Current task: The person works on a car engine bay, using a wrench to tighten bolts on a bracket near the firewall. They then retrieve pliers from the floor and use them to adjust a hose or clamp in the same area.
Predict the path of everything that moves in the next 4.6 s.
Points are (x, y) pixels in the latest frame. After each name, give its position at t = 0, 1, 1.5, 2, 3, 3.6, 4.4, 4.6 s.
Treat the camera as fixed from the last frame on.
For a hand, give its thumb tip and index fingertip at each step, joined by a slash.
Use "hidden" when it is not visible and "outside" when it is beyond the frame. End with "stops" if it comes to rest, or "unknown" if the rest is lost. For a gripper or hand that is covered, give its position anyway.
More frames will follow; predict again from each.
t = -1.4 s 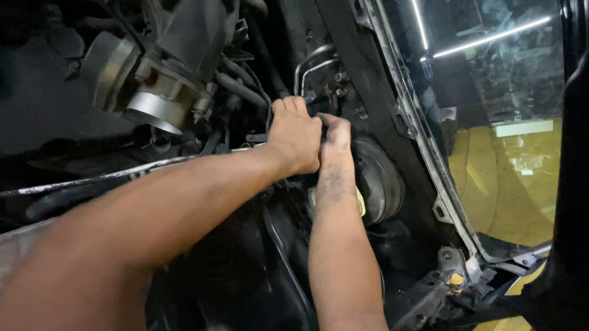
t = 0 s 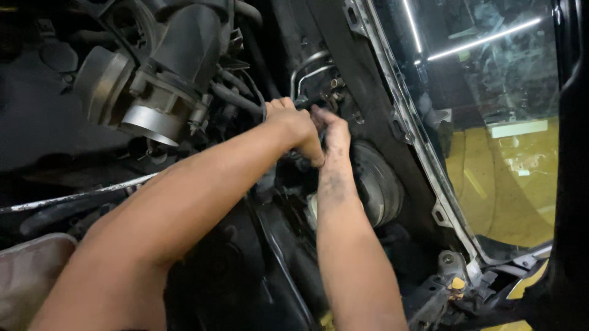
black cable with grey taped sleeve: hidden (285, 113) (287, 114) (289, 117) (305, 118) (332, 131) (321, 130) (311, 125)
left hand: (313, 165)/(297, 124) (238, 28)/(248, 9) (242, 26)/(254, 15) (244, 31)/(248, 23) (258, 40)/(253, 29) (276, 83)/(275, 82) (284, 98)/(282, 95) (326, 112)/(293, 88)
right hand: (324, 108)/(316, 108) (300, 117)/(295, 119) (330, 128)/(345, 111) (333, 119)/(349, 102) (295, 121)/(299, 137) (326, 136)/(329, 144) (324, 116)/(320, 126) (320, 119)/(313, 124)

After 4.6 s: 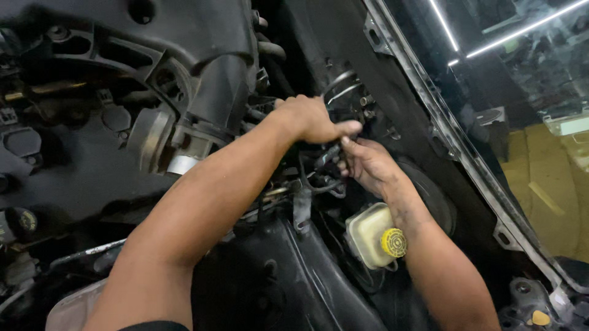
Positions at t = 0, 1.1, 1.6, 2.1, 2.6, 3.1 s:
black cable with grey taped sleeve: (337, 147) (346, 145) (344, 149) (349, 150) stops
left hand: (349, 133)/(316, 113) (354, 157)/(316, 121) (355, 131)/(314, 113) (352, 130)/(310, 110) (354, 178)/(317, 134) (364, 177)/(320, 128)
right hand: (346, 140)/(340, 145) (350, 138)/(345, 145) (352, 139)/(344, 146) (355, 142)/(351, 151) (355, 143)/(345, 147) (359, 141)/(354, 151)

